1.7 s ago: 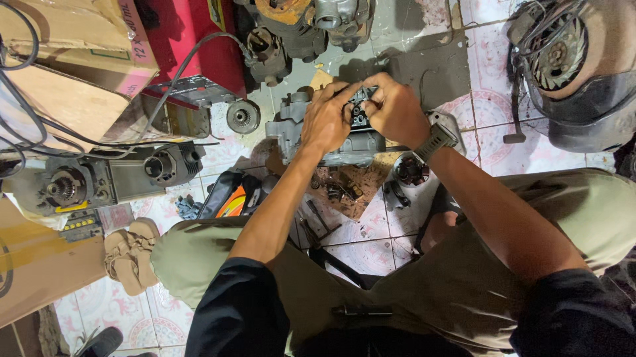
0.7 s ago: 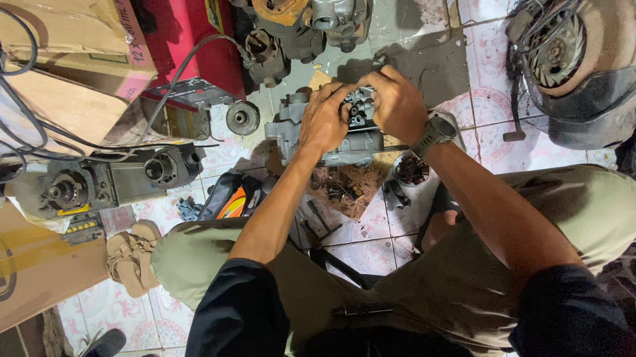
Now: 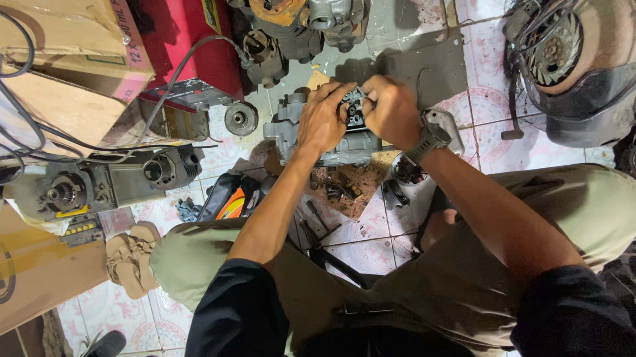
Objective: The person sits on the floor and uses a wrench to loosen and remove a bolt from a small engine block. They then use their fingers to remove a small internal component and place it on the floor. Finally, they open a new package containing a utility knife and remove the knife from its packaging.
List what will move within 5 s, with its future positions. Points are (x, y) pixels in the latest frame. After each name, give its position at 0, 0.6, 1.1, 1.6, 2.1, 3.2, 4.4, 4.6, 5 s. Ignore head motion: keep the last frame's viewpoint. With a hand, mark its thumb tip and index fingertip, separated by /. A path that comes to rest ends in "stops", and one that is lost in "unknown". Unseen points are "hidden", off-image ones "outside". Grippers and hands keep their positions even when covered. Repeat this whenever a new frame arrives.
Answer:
small L-shaped metal socket wrench: (360, 91) (357, 94) (358, 91) (354, 92) (352, 94) (343, 85) (363, 90) stops
left hand: (344, 105)/(353, 85) (343, 107)/(354, 86) (339, 110)/(346, 84) (341, 107)/(345, 82) (346, 105)/(346, 93) (329, 88)/(330, 79) (333, 103)/(341, 90) (334, 103)/(343, 91) (337, 103)/(346, 88)
right hand: (365, 100)/(364, 93) (352, 108)/(358, 89) (345, 103)/(356, 85) (343, 91)/(356, 86) (361, 79)/(357, 82) (361, 84)/(355, 85) (359, 95)/(361, 86) (367, 94)/(365, 89) (368, 84)/(366, 86)

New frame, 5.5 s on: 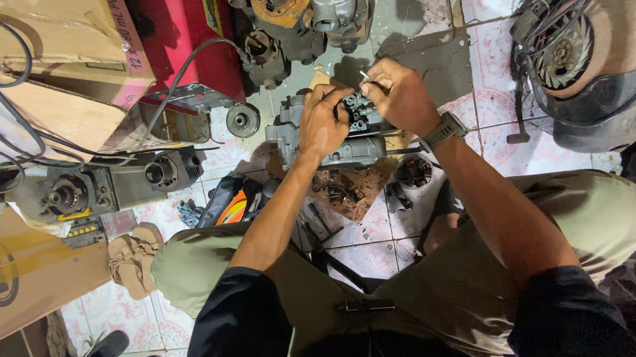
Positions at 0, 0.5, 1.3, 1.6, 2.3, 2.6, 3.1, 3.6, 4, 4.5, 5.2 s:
small L-shaped metal socket wrench: (369, 78) (367, 79) (367, 91) (365, 91) (366, 86) (361, 85) (369, 85) (366, 82) (363, 85) (368, 88) (369, 88)

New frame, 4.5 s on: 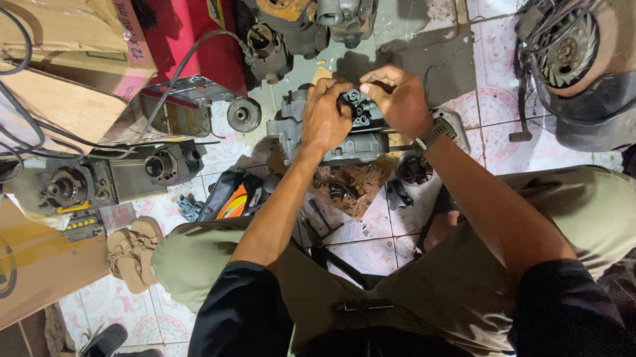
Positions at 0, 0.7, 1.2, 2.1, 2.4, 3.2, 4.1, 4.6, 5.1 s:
small L-shaped metal socket wrench: (372, 82) (373, 82) (370, 74) (366, 79) (366, 79) (368, 80) (380, 122) (347, 186) (355, 181)
small metal bolt: hidden hidden hidden hidden hidden hidden (370, 133) (339, 200) (315, 173)
left hand: (339, 111)/(350, 87) (338, 111)/(351, 88) (340, 109)/(350, 87) (338, 109)/(352, 87) (338, 109)/(351, 87) (339, 108)/(352, 87) (371, 137)/(371, 123) (341, 204)/(342, 197) (320, 201)/(318, 197)
right hand: (363, 87)/(361, 82) (362, 86)/(362, 82) (361, 86)/(366, 81) (363, 87)/(362, 80) (366, 88)/(361, 80) (368, 83)/(364, 78) (377, 122)/(379, 128) (343, 194)/(345, 192) (347, 187)/(349, 182)

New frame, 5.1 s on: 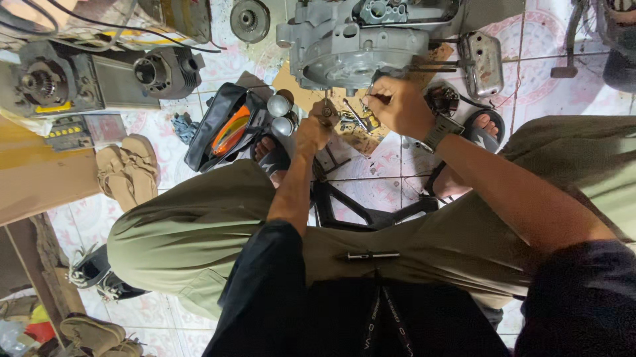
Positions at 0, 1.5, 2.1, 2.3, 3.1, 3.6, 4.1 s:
small L-shaped metal socket wrench: (378, 93) (468, 10) outside outside outside outside outside
grey carburetor cover with yellow float: (376, 9) (376, 9) outside outside (377, 5) outside outside
left hand: (329, 127)/(328, 123) (383, 90)/(390, 83) outside outside outside outside outside
right hand: (367, 99)/(370, 94) (459, 23)/(457, 13) outside outside outside outside outside

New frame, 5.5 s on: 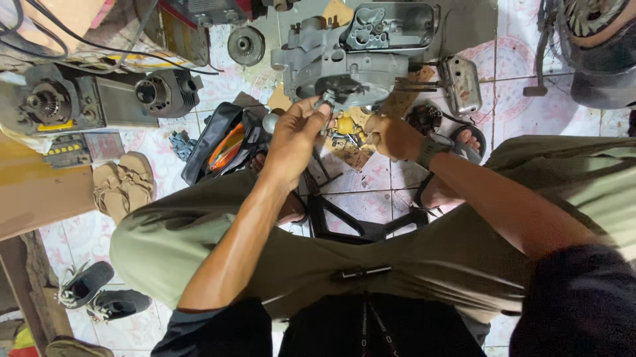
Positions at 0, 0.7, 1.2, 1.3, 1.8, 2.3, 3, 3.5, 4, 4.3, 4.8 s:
grey carburetor cover with yellow float: (335, 112) (339, 138) (228, 140) (193, 143) (157, 153) (142, 161) (125, 172) (251, 144) (345, 154) (344, 157) (344, 151)
orange and white blister package: (228, 146) (228, 146) (228, 146) (228, 146) (228, 146) (246, 154) (265, 140) (296, 117) (385, 112) (387, 99) (364, 103)
yellow and grey utility knife: (228, 148) (228, 148) hidden hidden hidden hidden hidden (298, 120) (391, 121) (392, 112) (371, 114)
left hand: (324, 108)/(324, 101) (333, 134)/(330, 125) (221, 133)/(227, 128) (184, 137)/(192, 130) (148, 147)/(159, 137) (136, 158)/(145, 146) (112, 168)/(123, 154) (242, 132)/(242, 125) (344, 156)/(342, 154) stops
right hand: (368, 130)/(363, 128) (368, 122)/(368, 120) (254, 121)/(249, 118) (236, 127)/(232, 126) (226, 132)/(227, 131) (243, 136)/(247, 130) (216, 147)/(221, 144) (326, 135)/(333, 121) (397, 153)/(408, 129) (407, 139)/(417, 123) (391, 139)/(392, 122)

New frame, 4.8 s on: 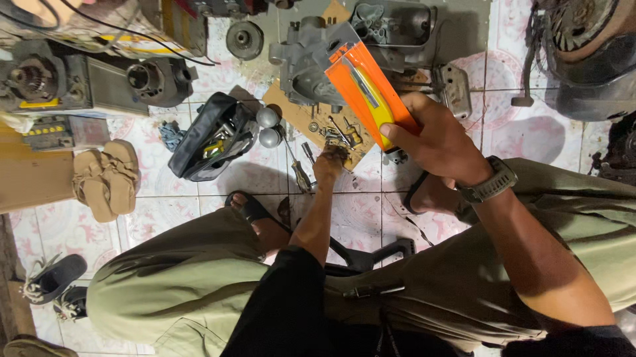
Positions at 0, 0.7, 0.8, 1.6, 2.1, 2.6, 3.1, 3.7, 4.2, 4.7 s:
orange and white blister package: (366, 89) hidden hidden hidden hidden hidden hidden hidden (37, 188) (76, 167)
yellow and grey utility knife: (373, 101) hidden hidden (306, 188) (297, 154) (301, 147) (313, 151) (316, 154) (320, 145) (334, 138)
left hand: (337, 155)/(336, 159) (312, 149)/(296, 114) (304, 149)/(295, 119) (301, 142)/(305, 133) (271, 119)/(274, 113) (269, 115)/(266, 108) (283, 122)/(279, 114) (285, 121)/(280, 111) (283, 114)/(275, 103) (250, 103)/(248, 98)
right hand: (391, 127)/(392, 112) (310, 179)/(314, 150) (310, 178)/(315, 141) (312, 155)/(315, 152) (314, 167)/(308, 150) (308, 167)/(309, 147) (315, 169)/(316, 148) (313, 167)/(314, 149) (339, 166)/(340, 151) (355, 161)/(353, 143)

